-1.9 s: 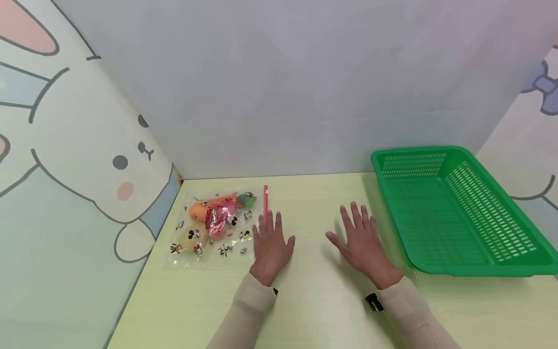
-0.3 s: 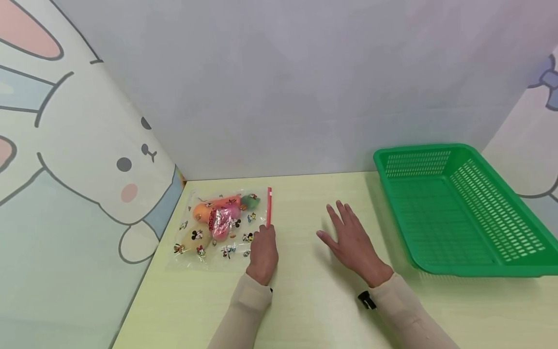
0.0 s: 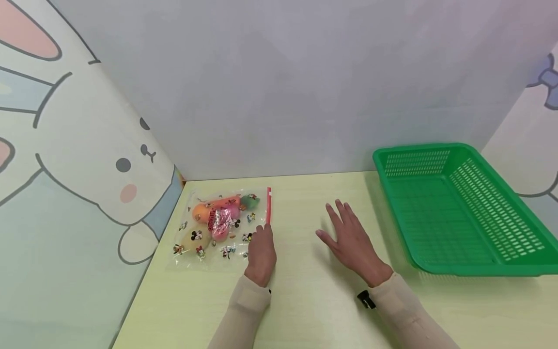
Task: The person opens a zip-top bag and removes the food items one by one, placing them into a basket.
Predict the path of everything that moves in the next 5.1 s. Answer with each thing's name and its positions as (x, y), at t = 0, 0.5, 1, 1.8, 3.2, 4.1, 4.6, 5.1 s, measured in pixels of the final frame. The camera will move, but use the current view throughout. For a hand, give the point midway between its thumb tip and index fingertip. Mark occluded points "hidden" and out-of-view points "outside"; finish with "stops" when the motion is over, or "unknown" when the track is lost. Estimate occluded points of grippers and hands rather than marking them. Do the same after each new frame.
clear printed zip-top bag: (221, 228) (221, 228) (224, 228) (235, 230) (248, 233) (255, 234) (262, 228) (264, 226)
red toy fruit: (220, 233) (220, 233) (224, 233) (233, 235) (246, 240) (255, 241) (264, 232) (265, 230)
left hand: (268, 237) (267, 242) (273, 242) (285, 246) (300, 257) (304, 258) (300, 251) (293, 245)

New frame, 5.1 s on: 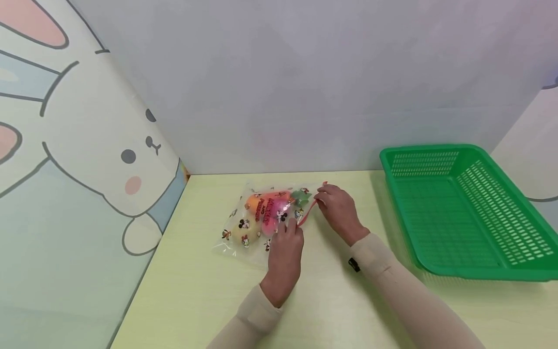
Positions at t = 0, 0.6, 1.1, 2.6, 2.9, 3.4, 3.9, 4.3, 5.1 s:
left hand: (297, 242) (298, 245) (291, 236) (319, 216) (324, 214) (328, 212) (329, 211) (326, 212) (320, 216)
right hand: (318, 201) (328, 196) (337, 194) (332, 207) stops

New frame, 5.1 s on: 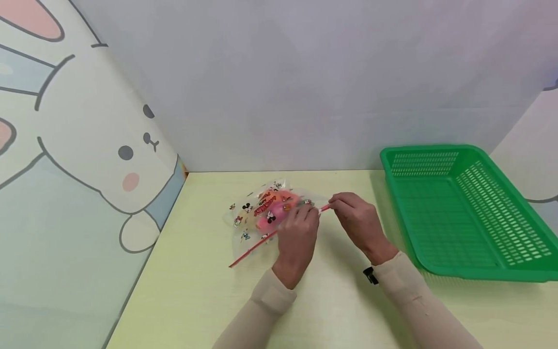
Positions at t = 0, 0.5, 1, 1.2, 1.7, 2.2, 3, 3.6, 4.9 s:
clear printed zip-top bag: (272, 216) (274, 217) (276, 216) (276, 216) (279, 215) (284, 212) (292, 208) (300, 205) (307, 205)
red toy fruit: (264, 223) (266, 224) (267, 223) (267, 223) (270, 222) (274, 219) (282, 217) (291, 214) (299, 210)
left hand: (320, 215) (316, 220) (311, 224) (309, 224) (307, 225) (304, 228) (299, 230) (292, 227) (273, 224)
right hand: (333, 209) (332, 210) (335, 210) (337, 209) (340, 208) (345, 203) (356, 195) (368, 192) (381, 193)

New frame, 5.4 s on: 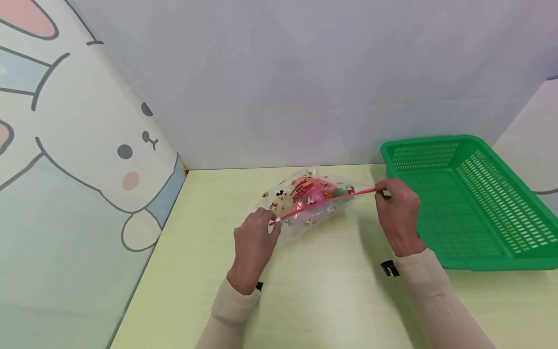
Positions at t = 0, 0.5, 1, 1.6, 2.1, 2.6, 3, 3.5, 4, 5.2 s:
left hand: (280, 224) (300, 223) (302, 230) (306, 240) (315, 251) (319, 252) (317, 250) (313, 247) (309, 240) (304, 227)

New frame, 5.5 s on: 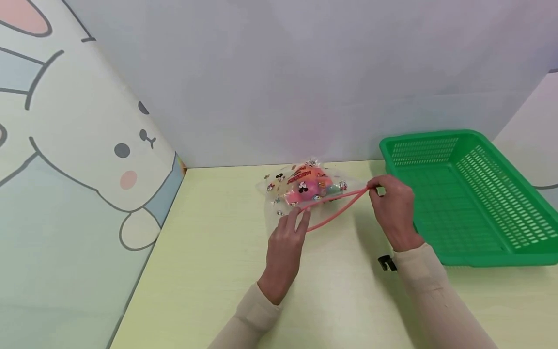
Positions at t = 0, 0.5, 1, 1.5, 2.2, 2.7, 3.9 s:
right hand: (373, 186) (368, 193) (323, 225) (328, 215) (329, 219) (327, 228) (312, 222)

